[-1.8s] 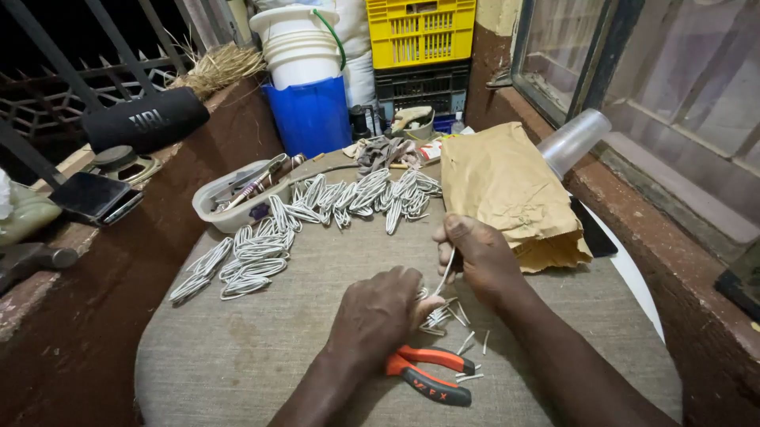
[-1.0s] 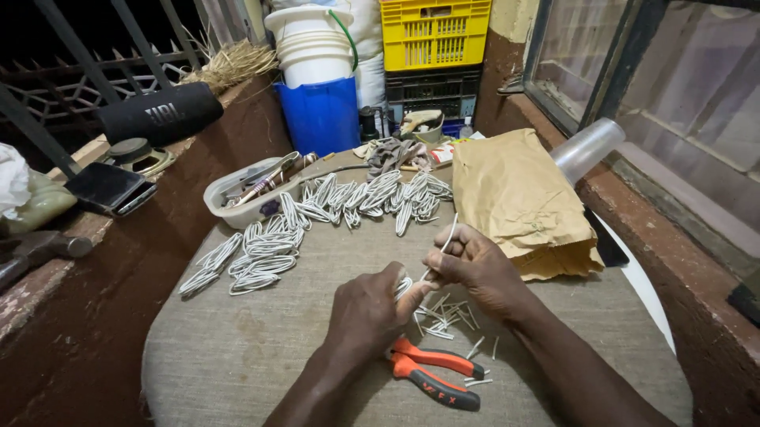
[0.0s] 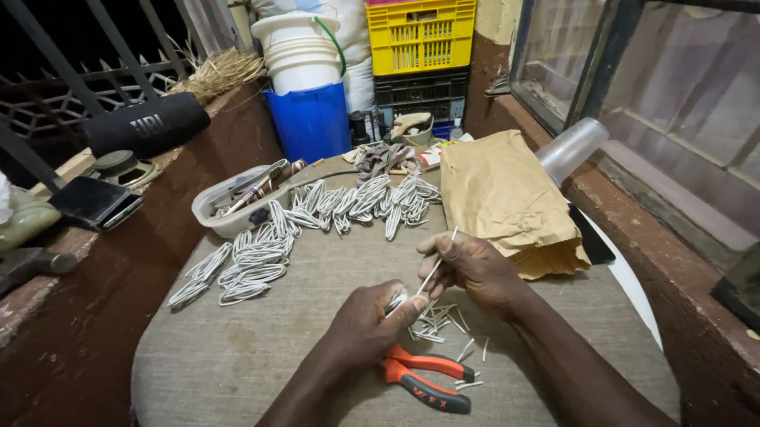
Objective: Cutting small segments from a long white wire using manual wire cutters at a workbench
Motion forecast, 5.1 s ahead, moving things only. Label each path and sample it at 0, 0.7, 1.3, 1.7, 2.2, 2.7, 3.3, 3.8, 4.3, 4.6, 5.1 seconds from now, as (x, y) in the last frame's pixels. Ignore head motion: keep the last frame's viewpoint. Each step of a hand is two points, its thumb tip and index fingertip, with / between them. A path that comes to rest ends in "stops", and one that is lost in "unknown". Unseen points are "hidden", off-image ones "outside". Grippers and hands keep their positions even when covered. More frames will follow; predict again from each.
long white wire with coiled end: (416, 294) (416, 301) (410, 285) (404, 278) (419, 301) (415, 296) (417, 311) (457, 335) (435, 297) (440, 304) (430, 275)
left hand: (421, 301)/(392, 319) (417, 311)/(412, 322) (419, 292)/(397, 285) (413, 285)/(399, 276) (419, 314)/(432, 298) (418, 298)/(405, 327) (391, 281)/(397, 269) (462, 372)/(433, 346) (443, 307)/(408, 301) (450, 310)/(409, 309) (425, 282)/(386, 287)
right hand: (441, 241)/(419, 251) (441, 235)/(425, 248) (459, 225)/(441, 225) (465, 225)/(448, 226) (458, 225)/(438, 228) (444, 227)/(429, 261) (491, 210)/(465, 238) (494, 202)/(469, 227) (544, 194)/(508, 206) (529, 194)/(497, 209) (541, 202)/(508, 212)

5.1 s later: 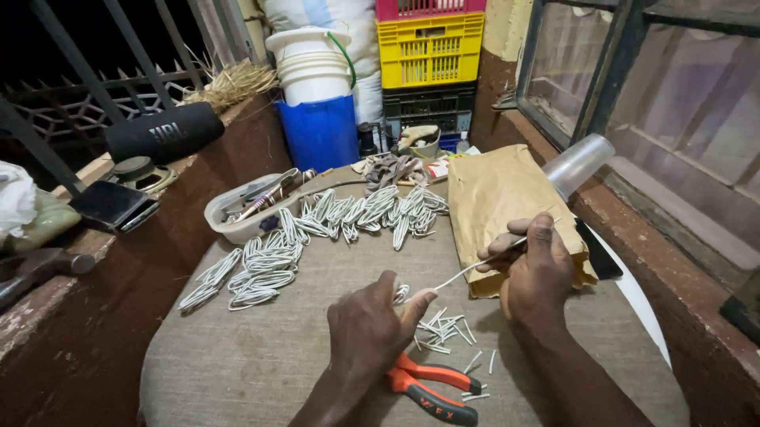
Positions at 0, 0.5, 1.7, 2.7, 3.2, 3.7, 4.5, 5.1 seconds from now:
long white wire with coiled end: (437, 287) (437, 288) (438, 309) (462, 336) (456, 323) (440, 282) (427, 266) (440, 283)
left hand: (432, 294)/(393, 297) (432, 299)/(405, 309) (422, 298)/(410, 332) (435, 356)/(437, 330) (439, 363)/(417, 328) (427, 302)/(388, 297) (412, 282)/(373, 290) (434, 298)/(392, 294)
right hand: (549, 217)/(515, 226) (522, 222)/(492, 232) (512, 219)/(478, 245) (587, 202)/(547, 225) (588, 200)/(554, 220) (627, 202)/(583, 211) (528, 238)/(466, 252) (537, 221)/(493, 251)

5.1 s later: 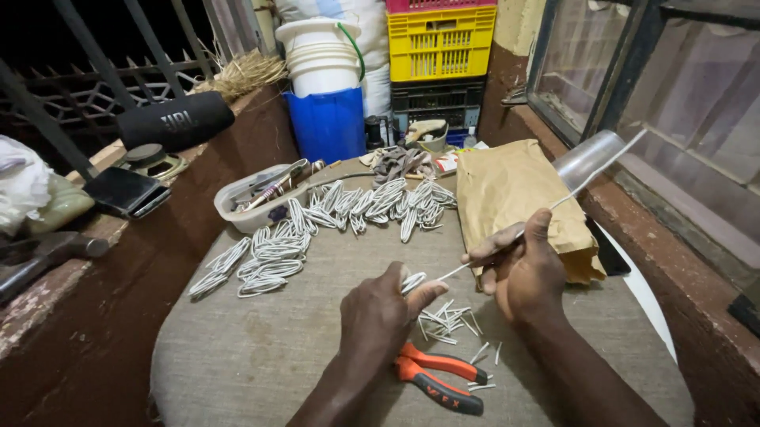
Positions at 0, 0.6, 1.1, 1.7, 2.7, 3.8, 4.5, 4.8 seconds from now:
long white wire with coiled end: (449, 274) (453, 286) (426, 305) (480, 321) (452, 264) (520, 301) (531, 307) (462, 287)
left hand: (442, 289)/(400, 283) (434, 301)/(405, 322) (377, 259)/(380, 267) (459, 364)/(442, 331) (421, 286)/(386, 287) (501, 336)/(483, 357) (504, 351)/(481, 354) (428, 309)/(414, 328)
right hand: (549, 215)/(503, 244) (496, 223)/(476, 245) (534, 214)/(502, 237) (569, 199)/(537, 217) (547, 208)/(504, 225) (635, 206)/(583, 246) (675, 202)/(613, 236) (618, 205)/(583, 227)

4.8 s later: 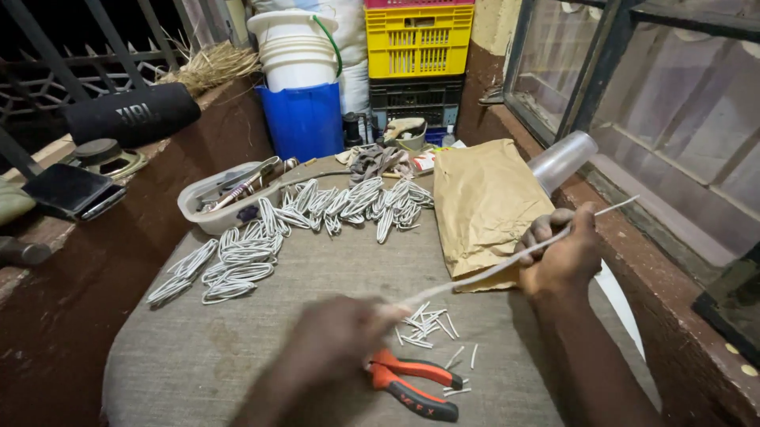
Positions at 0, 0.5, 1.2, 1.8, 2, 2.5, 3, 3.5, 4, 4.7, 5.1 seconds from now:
long white wire with coiled end: (439, 288) (376, 299) (267, 362) (263, 366) (262, 366) (261, 367) (260, 367) (260, 368) (258, 369) (250, 374) (261, 366)
orange and black wire cutters: (407, 380) (407, 380) (407, 380) (407, 380) (407, 380) (407, 380) (407, 380) (407, 380) (400, 390) (408, 352) (436, 249)
left hand: (405, 312)/(391, 332) (376, 334)/(372, 294) (377, 310)/(376, 319) (379, 314)/(374, 324) (378, 315)/(368, 328) (379, 316)/(369, 330) (379, 315)/(372, 328) (377, 316)/(370, 328) (375, 311)/(368, 325) (366, 300)/(361, 330) (374, 312)/(370, 334)
right hand: (591, 203)/(558, 226) (416, 264)/(406, 271) (458, 240)/(417, 236) (433, 270)/(425, 236) (429, 269)/(422, 238) (434, 264)/(429, 236) (468, 238)/(455, 215) (470, 238)/(466, 211) (409, 384)/(410, 360) (410, 333)/(416, 337) (428, 263)/(446, 289)

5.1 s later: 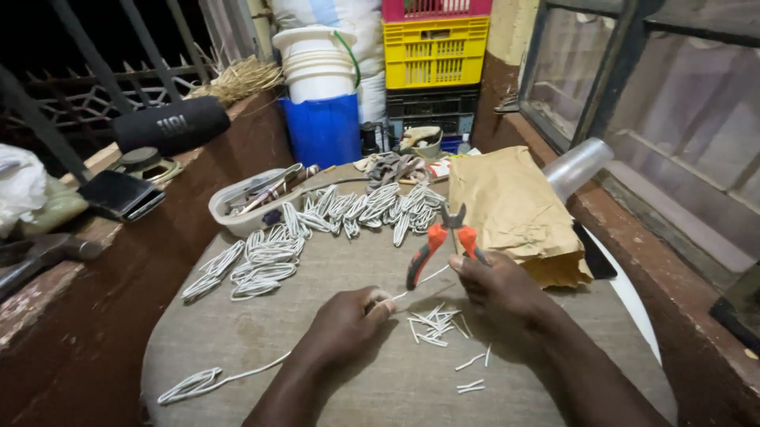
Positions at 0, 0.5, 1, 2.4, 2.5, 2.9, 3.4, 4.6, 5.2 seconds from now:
long white wire with coiled end: (286, 356) (300, 346) (299, 347) (272, 333) (271, 333) (267, 333) (277, 331) (294, 312) (286, 311)
orange and black wire cutters: (450, 244) (417, 262) (405, 270) (440, 266) (431, 271) (439, 272) (432, 271) (441, 261) (444, 272)
left hand: (391, 310)/(387, 330) (411, 282)/(394, 248) (390, 262)/(394, 296) (386, 251)/(386, 249) (388, 251)/(389, 242) (383, 247)/(384, 238) (392, 254)/(394, 251) (391, 254)/(395, 265) (386, 261)/(391, 257)
right hand: (443, 264)/(460, 289) (422, 260)/(434, 303) (420, 274)/(438, 316) (419, 296)/(430, 310) (425, 293)/(431, 305) (431, 292)/(428, 286) (423, 293)/(425, 281) (426, 277)/(441, 296) (429, 291)/(435, 301)

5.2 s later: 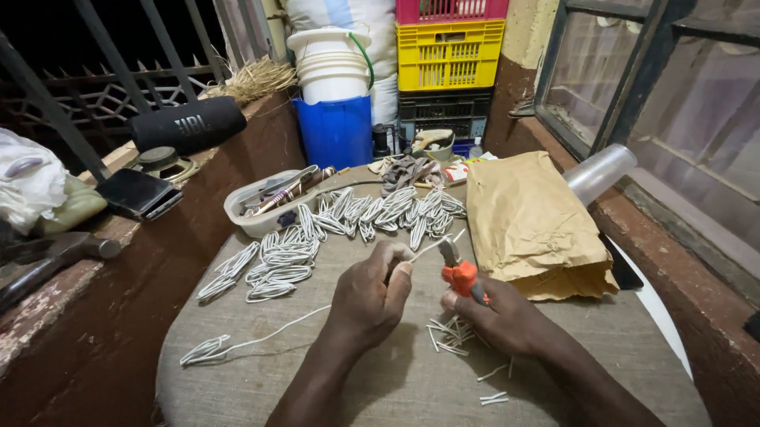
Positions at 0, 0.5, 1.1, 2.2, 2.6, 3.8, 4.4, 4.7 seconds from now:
long white wire with coiled end: (304, 317) (307, 318) (310, 317) (307, 318) (301, 325) (297, 338) (304, 310) (307, 310)
left hand: (406, 268)/(410, 263) (413, 267)/(417, 263) (414, 270)/(421, 254) (402, 264)/(407, 247) (415, 275)/(414, 265) (416, 281)/(415, 279) (411, 270)/(405, 267) (409, 274)/(419, 265)
right hand: (447, 299)/(452, 309) (439, 301)/(440, 296) (438, 292)/(450, 299) (455, 309)/(446, 287) (439, 302)/(441, 299) (434, 302)/(443, 304) (435, 285)/(442, 295) (440, 287)/(435, 315)

